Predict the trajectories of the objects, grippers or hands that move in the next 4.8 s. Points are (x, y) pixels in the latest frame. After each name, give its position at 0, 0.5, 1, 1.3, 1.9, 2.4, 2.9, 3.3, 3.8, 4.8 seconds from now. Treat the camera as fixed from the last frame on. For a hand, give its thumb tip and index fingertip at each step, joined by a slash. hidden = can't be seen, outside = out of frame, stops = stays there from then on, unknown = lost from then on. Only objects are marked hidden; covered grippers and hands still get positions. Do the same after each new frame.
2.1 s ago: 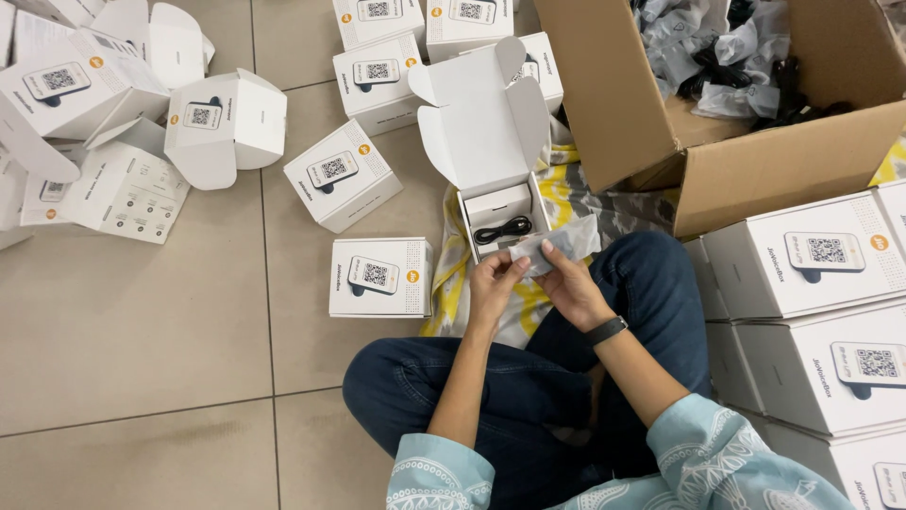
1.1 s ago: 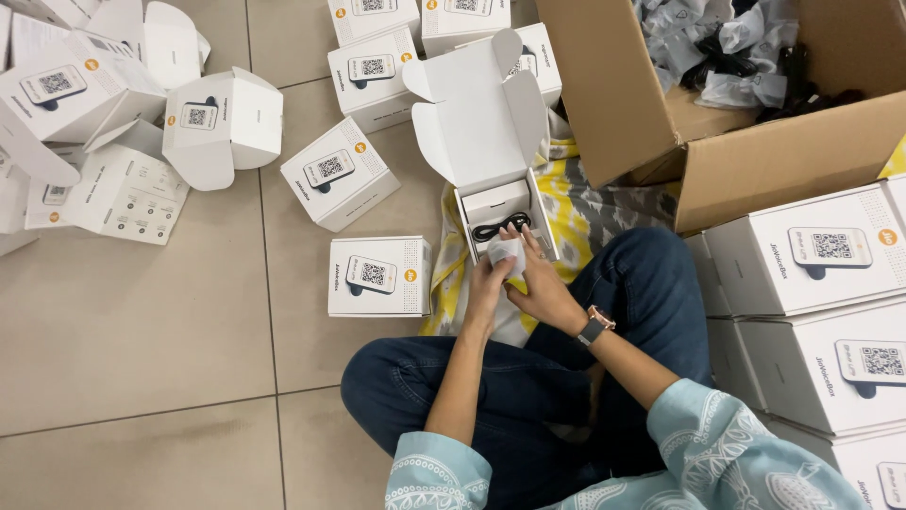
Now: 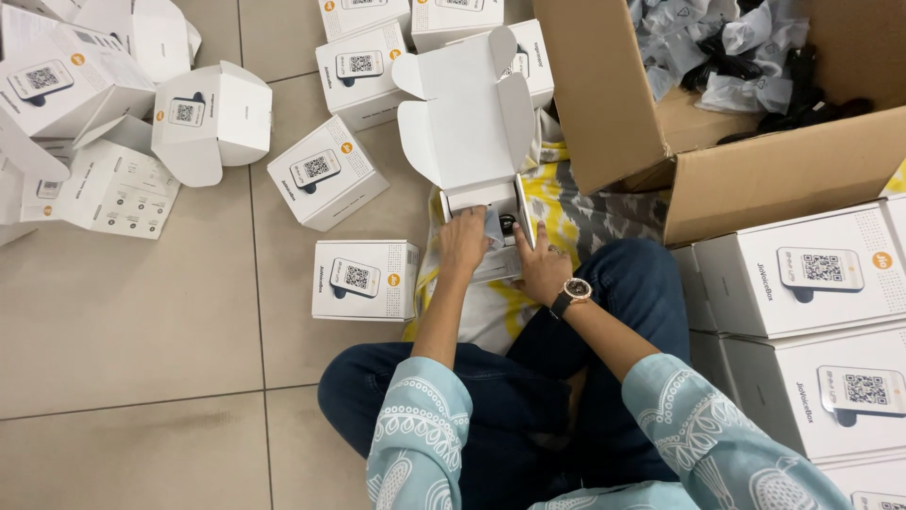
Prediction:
white JioVoiceBox box: (483, 215) (482, 214) (483, 210) (486, 215) (484, 213) (486, 209) (504, 221) (497, 220) (500, 225) (495, 232)
left hand: (490, 241)/(480, 213) (484, 230)/(468, 208) (494, 253)/(484, 245) (480, 208)/(477, 212) (481, 237)/(496, 202) (450, 169)/(418, 149) (479, 247)/(474, 230) (470, 248)/(469, 246) (478, 251)/(473, 240) (490, 256)/(467, 250)
right hand: (512, 289)/(518, 223) (518, 292)/(518, 222) (514, 276)/(534, 211) (509, 275)/(533, 214) (518, 281)/(528, 214) (518, 279)/(528, 213) (514, 248)/(564, 198) (535, 229)/(541, 234) (536, 245)/(534, 237) (514, 247)/(533, 223)

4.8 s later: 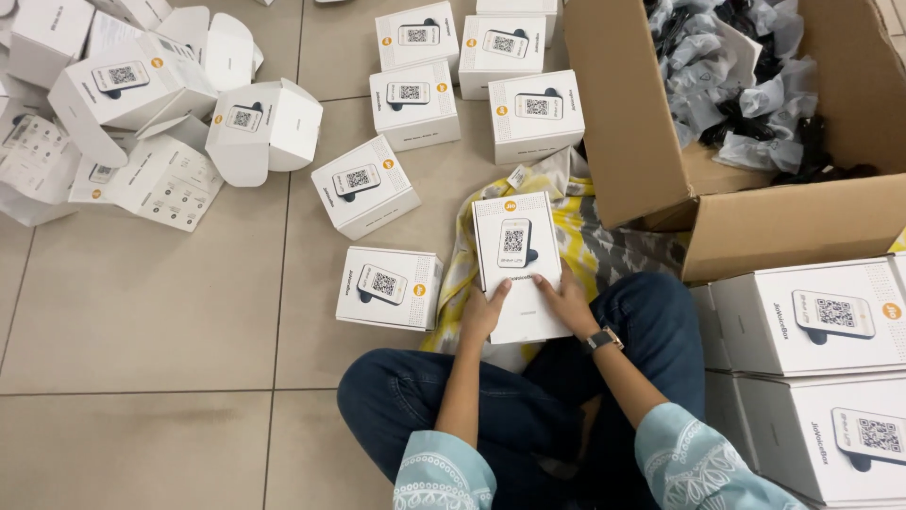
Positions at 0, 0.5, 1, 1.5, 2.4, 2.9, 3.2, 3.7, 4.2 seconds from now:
white JioVoiceBox box: (518, 258) (514, 254) (513, 254) (513, 248) outside outside outside outside hidden
left hand: (511, 280)/(487, 275) (522, 310)/(505, 279) (515, 307)/(475, 280) (516, 291)/(482, 272) (869, 434)/(827, 351) outside outside outside (496, 285)/(477, 263)
right hand: (535, 273)/(553, 253) (532, 275)/(550, 280) (528, 283)/(551, 277) (529, 301)/(552, 285) outside outside outside outside (517, 346)/(527, 307)

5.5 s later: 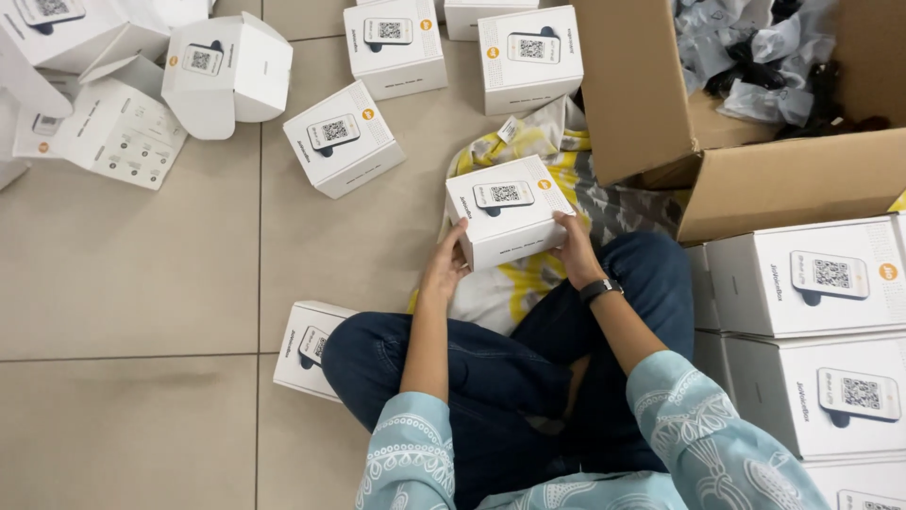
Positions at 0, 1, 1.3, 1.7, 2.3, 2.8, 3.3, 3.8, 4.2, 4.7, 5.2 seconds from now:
white JioVoiceBox box: (508, 211) (524, 220) (528, 224) (526, 227) (515, 211) (509, 219) (512, 212) stops
left hand: (463, 223)/(469, 230) (502, 276)/(526, 280) (518, 273)/(554, 286) (523, 280)/(554, 300) (532, 157)/(513, 128) (521, 237)/(523, 182) (525, 241)/(529, 234) (528, 243)/(524, 230) (687, 177)/(704, 121) (683, 161)/(678, 163) (707, 138)/(698, 142)
right hand: (561, 215)/(558, 200) (567, 211)/(569, 196) (634, 238)/(606, 236) (535, 322)/(539, 319) (507, 283)/(525, 251) (505, 286)/(524, 247) (511, 282)/(522, 273) (512, 284)/(525, 269) (543, 286)/(529, 266) (835, 61)/(836, 57) (685, 96)/(675, 72)

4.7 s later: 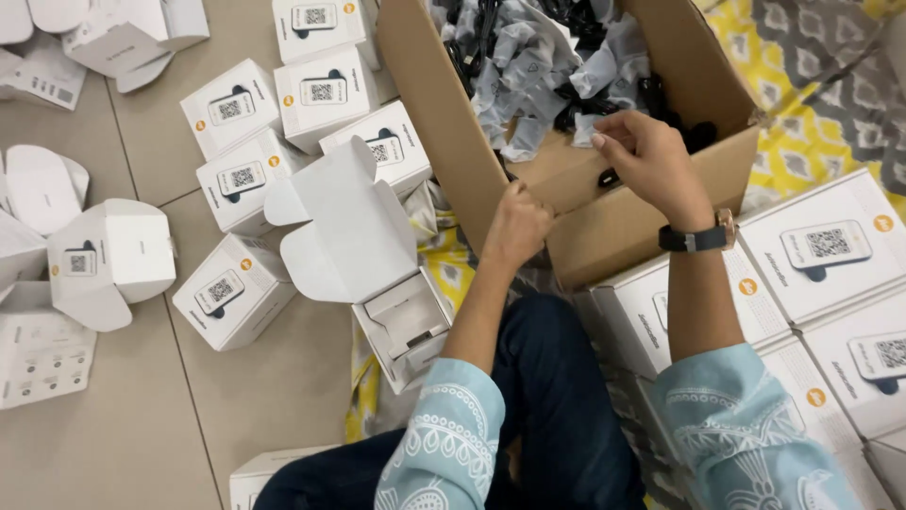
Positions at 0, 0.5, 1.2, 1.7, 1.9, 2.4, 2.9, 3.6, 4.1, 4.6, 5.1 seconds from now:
plastic-wrapped charger: hidden hidden hidden (507, 185) (510, 190) (515, 192) (502, 132) (443, 389) (452, 369) (422, 357) (433, 354)
coiled black cable: hidden (495, 181) (495, 181) hidden hidden hidden (474, 110) (399, 387) (390, 364) stops
left hand: (536, 228)/(533, 231) (537, 215)/(529, 222) (542, 212)/(530, 220) (533, 214)/(526, 223) (532, 215)/(524, 222) (533, 213)/(525, 224) (532, 247)/(526, 218) (402, 391)/(393, 373) (423, 384)/(417, 363) (433, 390)/(415, 356) (411, 380)/(403, 352)
right hand: (596, 138)/(601, 127) (529, 152)/(511, 133) (518, 150)/(520, 144) (492, 164)/(498, 160) (491, 178)/(505, 167) (490, 185)/(496, 178) (490, 98)/(499, 100) (428, 377)/(424, 360) (453, 338)/(442, 341) (414, 380)/(421, 369) (426, 364)/(428, 347)

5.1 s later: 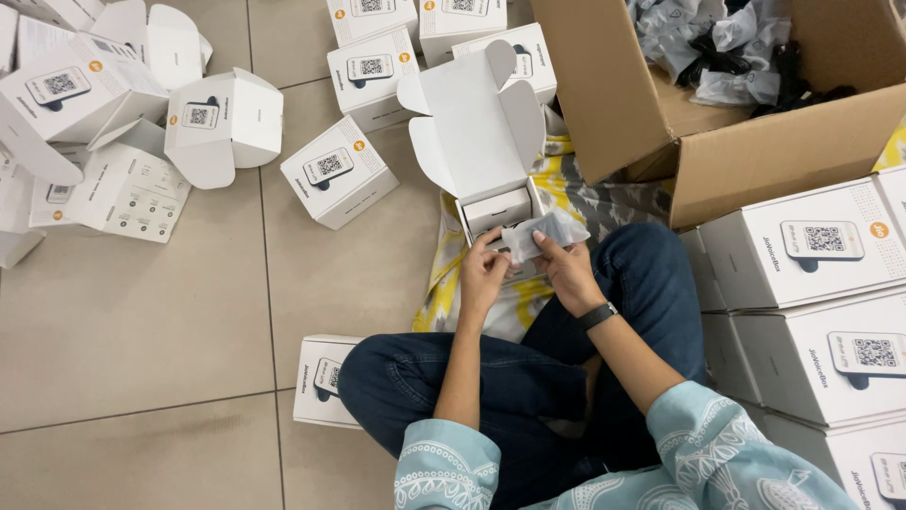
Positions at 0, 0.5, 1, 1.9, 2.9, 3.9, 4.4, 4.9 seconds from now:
plastic-wrapped charger: (541, 235) (537, 237) (503, 249) (495, 234) (492, 229) hidden hidden hidden
left hand: (512, 256)/(506, 232) (516, 251)/(522, 253) (509, 254)/(506, 247) (497, 249)/(490, 219) (486, 254)/(485, 256) (494, 267)/(502, 218) (471, 203)/(447, 183) (477, 239)/(455, 211)
right hand: (541, 234)/(540, 225) (525, 250)/(534, 232) (509, 277)/(505, 228) (518, 270)/(522, 223) (515, 262)/(545, 202) (521, 267)/(528, 207) (517, 269)/(529, 210) (520, 255)/(562, 202)

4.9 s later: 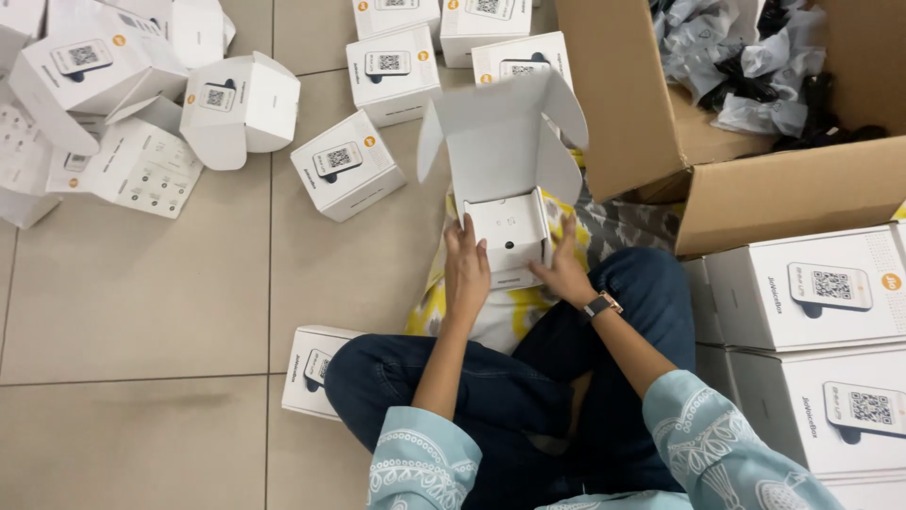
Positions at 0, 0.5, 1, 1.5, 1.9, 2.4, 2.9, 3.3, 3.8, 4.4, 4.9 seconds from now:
white JioVoiceBox box: (505, 229) (509, 236) (515, 236) (505, 232) (502, 222) (498, 212) (499, 214) (499, 220) (496, 219) (498, 236) (497, 234)
left hand: (483, 241)/(463, 211) (478, 261)/(478, 257) (477, 265)/(479, 265) (480, 252)/(465, 227) (488, 288)/(470, 277) (435, 225)/(429, 250) (457, 185)/(446, 175) (458, 190)/(446, 183) (463, 220)/(449, 205) (497, 278)/(483, 268) (501, 296)/(461, 261)
right hand: (526, 260)/(574, 211) (554, 247)/(553, 245) (548, 251)/(554, 255) (540, 265)/(538, 258) (580, 254)/(592, 225) (534, 207)/(556, 165) (533, 176)/(544, 158) (529, 191)/(547, 174) (523, 219)/(533, 184) (519, 261)/(534, 261) (508, 273)/(529, 255)

